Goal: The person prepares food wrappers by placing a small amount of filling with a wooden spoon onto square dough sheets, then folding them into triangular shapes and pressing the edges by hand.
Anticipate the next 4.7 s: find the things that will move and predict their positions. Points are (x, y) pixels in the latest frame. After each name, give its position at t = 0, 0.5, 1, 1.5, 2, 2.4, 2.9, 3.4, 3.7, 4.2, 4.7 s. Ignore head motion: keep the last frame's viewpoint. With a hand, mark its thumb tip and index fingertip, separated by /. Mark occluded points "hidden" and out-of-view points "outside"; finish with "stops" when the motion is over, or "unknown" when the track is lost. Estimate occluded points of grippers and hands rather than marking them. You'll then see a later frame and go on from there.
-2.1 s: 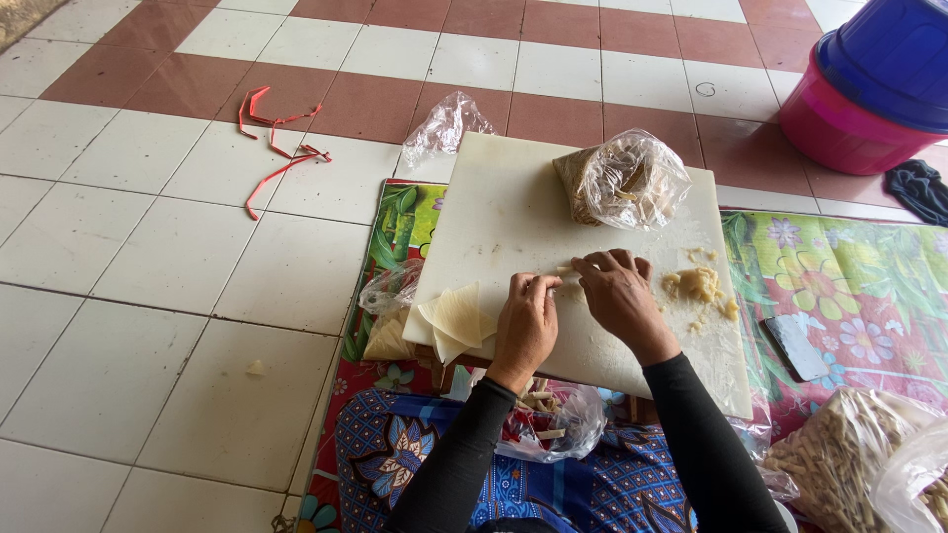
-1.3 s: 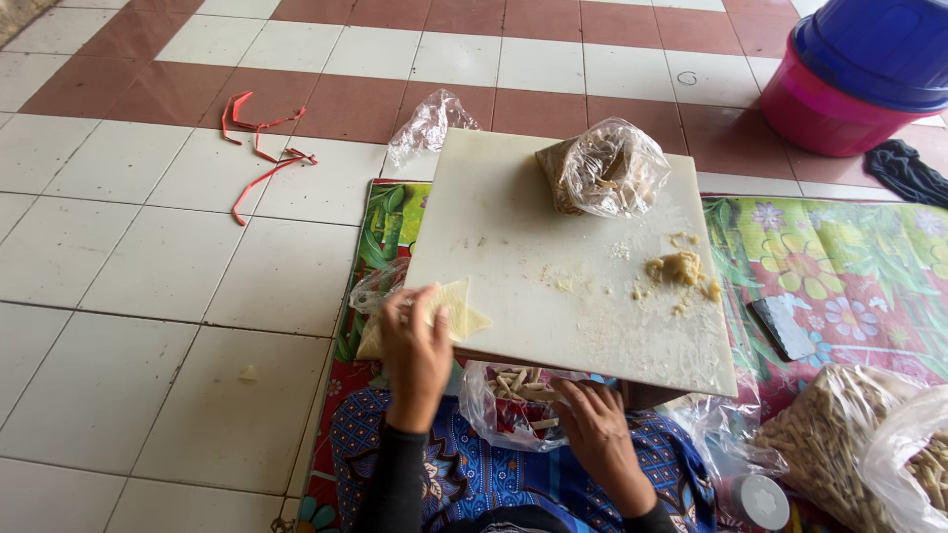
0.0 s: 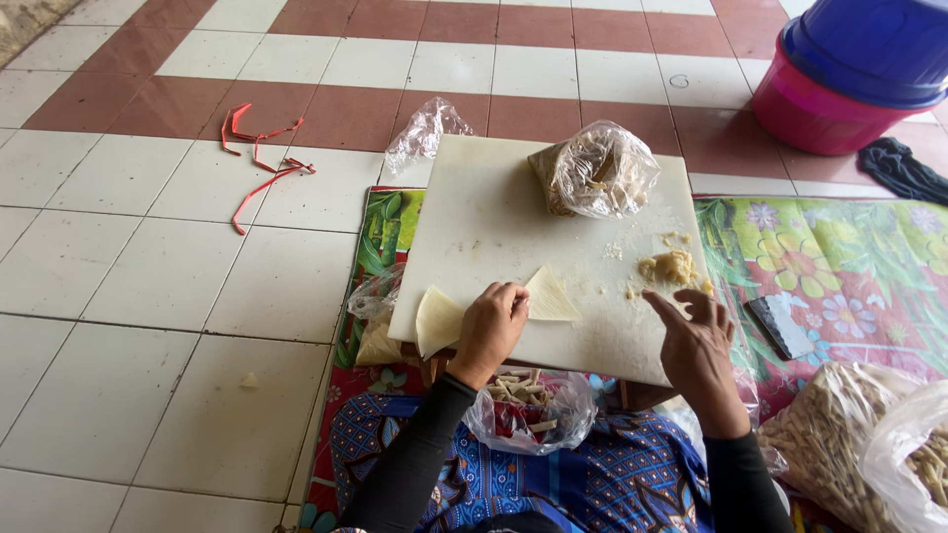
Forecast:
wooden spoon: (603, 185) (603, 185) (603, 185) (603, 185) (600, 178) (626, 174) (599, 257) (558, 296) (567, 291) (619, 169) (607, 179)
right hand: (674, 325)/(648, 294) (658, 301)/(632, 293) (570, 297)/(536, 268) (620, 225)/(621, 202) (605, 172)/(602, 175) (665, 175)/(651, 172) (647, 262)/(637, 255) (599, 304)/(590, 293) (604, 318)/(590, 301) (637, 164)/(645, 160) (622, 265)/(621, 264)

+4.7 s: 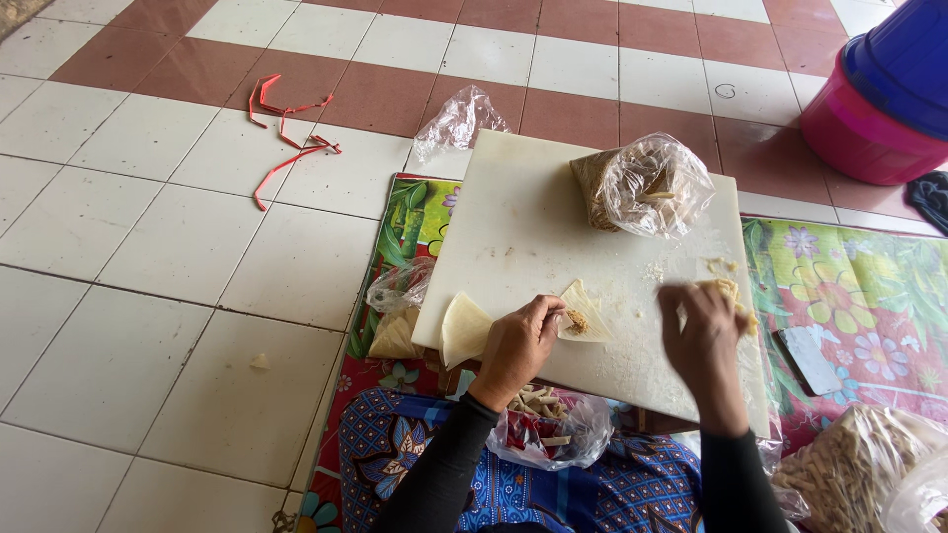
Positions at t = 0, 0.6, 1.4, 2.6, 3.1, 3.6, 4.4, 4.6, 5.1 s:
triangular dough wrapper: (579, 315) (576, 316) (572, 312) (573, 305) (572, 306) (572, 299) stops
left hand: (558, 314)/(556, 303) (561, 325)/(558, 308) (562, 335)/(562, 323) (553, 317)/(563, 308) (558, 311)/(556, 304) (557, 313)/(564, 307) (555, 307)/(559, 301) stops
right hand: (663, 293)/(661, 292) (601, 344)/(592, 330) (579, 346)/(572, 327) (584, 321)/(577, 314) (580, 322)/(575, 315) (578, 316)/(578, 310) stops

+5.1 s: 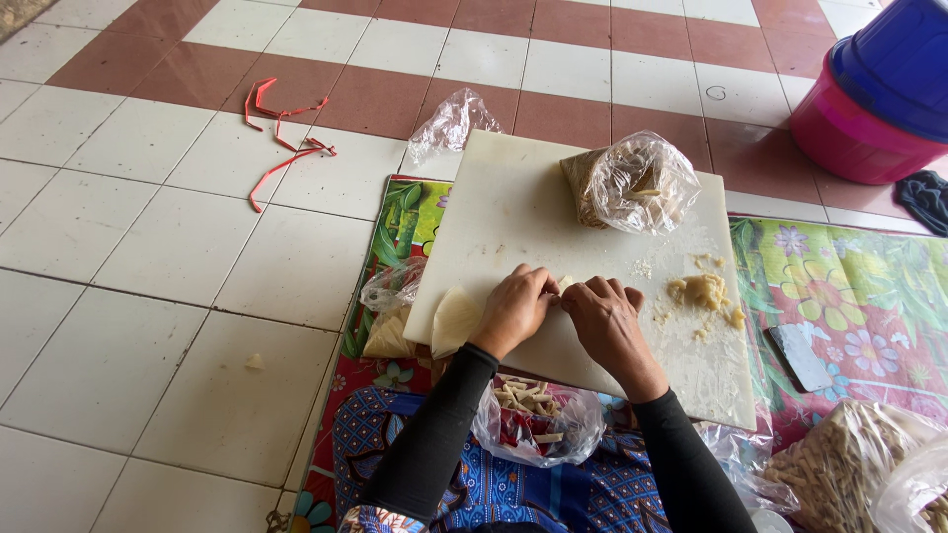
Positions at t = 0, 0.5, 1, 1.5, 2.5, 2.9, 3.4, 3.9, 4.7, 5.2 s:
triangular dough wrapper: (453, 320) (453, 320) (453, 320) (453, 320) (453, 320) (453, 320) (453, 320) (453, 320) (535, 278) (561, 327)
left hand: (550, 298)/(550, 290) (550, 297)/(553, 290) (541, 291)/(556, 279) (539, 292)/(558, 271) (549, 289)/(546, 268) (545, 279)/(535, 276) (521, 261)/(532, 258) (483, 288)/(471, 272) (523, 286)/(527, 266) (567, 348)/(556, 340)
right hand: (569, 304)/(567, 300) (572, 303)/(569, 298) (586, 309)/(570, 275) (599, 285)/(574, 267) (573, 287)/(567, 276) (563, 292)/(561, 280) (542, 432)/(542, 414) (525, 434)/(521, 421) (527, 430)/(525, 417) (534, 430)/(532, 417)

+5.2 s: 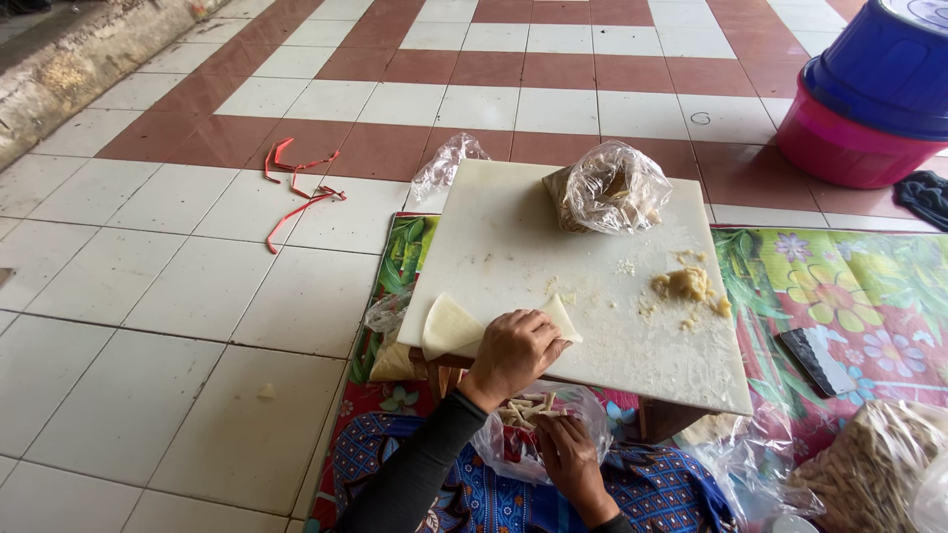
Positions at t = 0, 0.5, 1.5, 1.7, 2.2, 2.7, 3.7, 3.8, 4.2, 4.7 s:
wooden spoon: (619, 197) (619, 197) (619, 197) (619, 197) (619, 197) (624, 193) (645, 196) (651, 196) (629, 270) (582, 322)
left hand: (564, 341)/(553, 335) (565, 351)/(550, 334) (560, 357)/(542, 332) (558, 358)/(541, 330) (558, 355)/(541, 328) (551, 351)/(541, 326) (542, 331)/(531, 319) (541, 331)/(531, 319) (528, 329)/(525, 320) (520, 334)/(522, 318)
right hand: (541, 431)/(538, 417) (686, 332)/(676, 310) (638, 315)/(591, 300) (601, 326)/(567, 296) (612, 331)/(570, 302) (641, 217)/(644, 192) (682, 200)/(671, 198) (691, 203)/(682, 199) (681, 281)/(671, 274) (628, 335)/(622, 327)

